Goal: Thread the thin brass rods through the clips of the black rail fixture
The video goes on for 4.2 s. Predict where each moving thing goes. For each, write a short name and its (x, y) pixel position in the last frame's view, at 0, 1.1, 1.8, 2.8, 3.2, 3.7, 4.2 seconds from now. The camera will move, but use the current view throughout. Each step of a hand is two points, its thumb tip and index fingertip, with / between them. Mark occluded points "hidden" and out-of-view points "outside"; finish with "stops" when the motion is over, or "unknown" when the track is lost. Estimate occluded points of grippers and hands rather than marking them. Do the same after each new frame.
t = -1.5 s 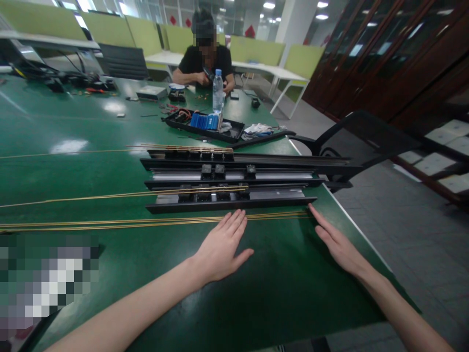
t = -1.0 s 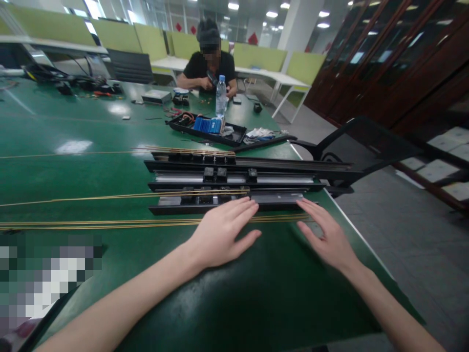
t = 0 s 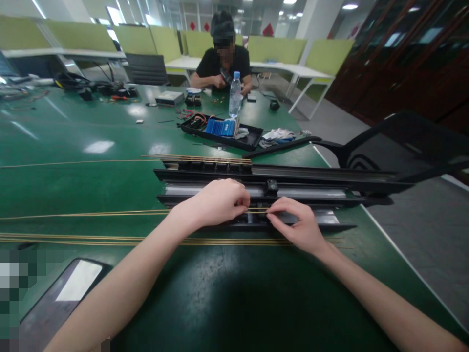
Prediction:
pair of thin brass rods: (139, 212) (159, 213) (157, 214) (157, 214) (157, 213) (156, 213) (153, 214)
left hand: (245, 207)/(245, 211) (256, 208)/(253, 212) (255, 209)/(253, 212) (255, 210)/(252, 212) (255, 209)/(251, 212) (252, 209)/(249, 213) (251, 210)/(248, 213)
right hand: (271, 217)/(269, 216) (277, 210)/(275, 211) (277, 212)/(274, 213) (281, 214)/(279, 211) (286, 212)/(283, 209) (291, 209)/(287, 205) (277, 214)/(275, 212)

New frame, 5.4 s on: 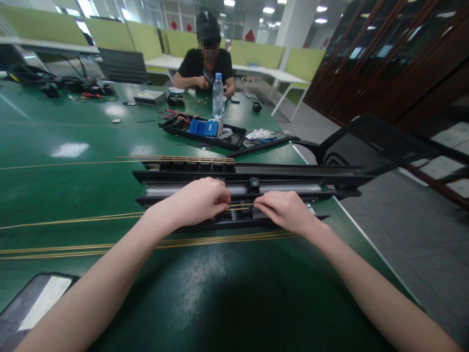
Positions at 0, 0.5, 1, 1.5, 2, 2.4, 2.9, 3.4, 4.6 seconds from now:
right hand: (259, 206)/(255, 206) (260, 206)/(256, 207) (268, 202)/(266, 203) (251, 207)/(253, 202) (252, 206)/(255, 208) (253, 206)/(255, 208) (256, 206)/(258, 208) (257, 206)/(259, 208) (266, 201)/(260, 200)

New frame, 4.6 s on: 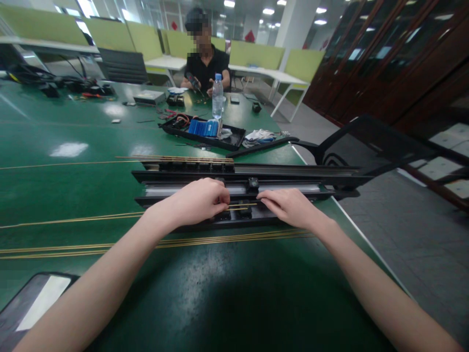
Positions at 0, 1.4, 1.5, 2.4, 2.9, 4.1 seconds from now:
left hand: (228, 205)/(227, 209) (221, 206)/(224, 204) (221, 206)/(224, 204) (220, 207)/(223, 204) (219, 208)/(222, 204) (211, 219)/(222, 202)
right hand: (264, 201)/(258, 200) (253, 206)/(254, 210) (253, 206)/(254, 210) (255, 207)/(256, 210) (262, 204)/(264, 208) (252, 206)/(249, 208)

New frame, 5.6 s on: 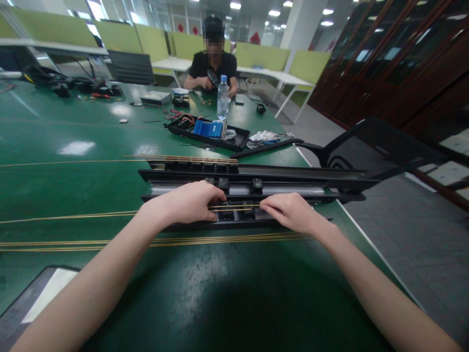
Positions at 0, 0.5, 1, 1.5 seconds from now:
right hand: (264, 207)/(260, 208) (268, 207)/(265, 209) (267, 206)/(265, 204) (253, 208)/(252, 209)

